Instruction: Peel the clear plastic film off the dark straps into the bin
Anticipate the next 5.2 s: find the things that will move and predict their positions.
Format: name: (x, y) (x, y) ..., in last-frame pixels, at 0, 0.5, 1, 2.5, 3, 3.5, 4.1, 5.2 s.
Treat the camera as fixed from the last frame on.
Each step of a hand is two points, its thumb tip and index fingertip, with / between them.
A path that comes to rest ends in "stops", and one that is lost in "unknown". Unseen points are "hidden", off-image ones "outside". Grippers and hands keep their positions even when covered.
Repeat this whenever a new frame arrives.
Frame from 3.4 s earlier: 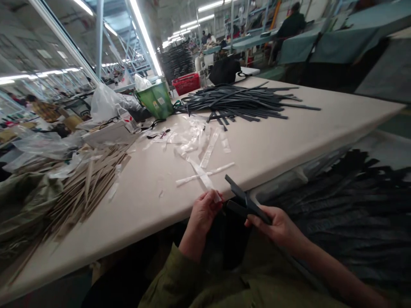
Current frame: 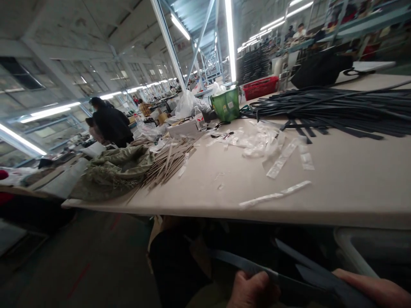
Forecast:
bunch of dark straps: hidden (297, 256) (297, 257) (377, 277) (316, 228) (388, 248) outside hidden
single dark strap: (273, 276) (274, 255) (277, 257) (306, 306) outside outside outside outside
clear plastic film sleeve: (238, 262) (252, 246) (255, 248) (283, 297) outside outside (297, 287) outside
left hand: (264, 272)/(269, 277) (260, 246)/(255, 251) (262, 247)/(257, 252) (216, 230)/(215, 229) (270, 281)/(266, 272) (304, 302)/(314, 297) (319, 273)/(310, 266) outside

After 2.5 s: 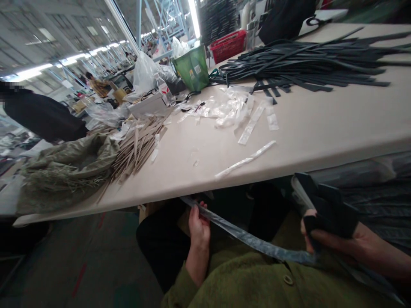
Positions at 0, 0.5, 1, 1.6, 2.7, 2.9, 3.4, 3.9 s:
bunch of dark straps: (321, 210) (279, 182) (331, 185) (363, 173) outside hidden outside (290, 187)
single dark strap: (270, 249) (258, 260) (315, 253) (299, 254) outside outside outside outside
clear plastic film sleeve: (254, 242) (244, 255) (284, 242) (264, 230) (342, 235) outside hidden hidden
left hand: (197, 204)/(196, 203) (243, 234)/(241, 226) (269, 240)/(276, 233) (280, 216)/(274, 211) (342, 249)/(329, 246) (326, 243)/(316, 222) (258, 189)/(259, 186) (243, 135)/(237, 132)
right hand: (311, 225)/(306, 234) (271, 202)/(254, 197) (323, 208)/(300, 207) (339, 185)/(304, 179) outside unknown

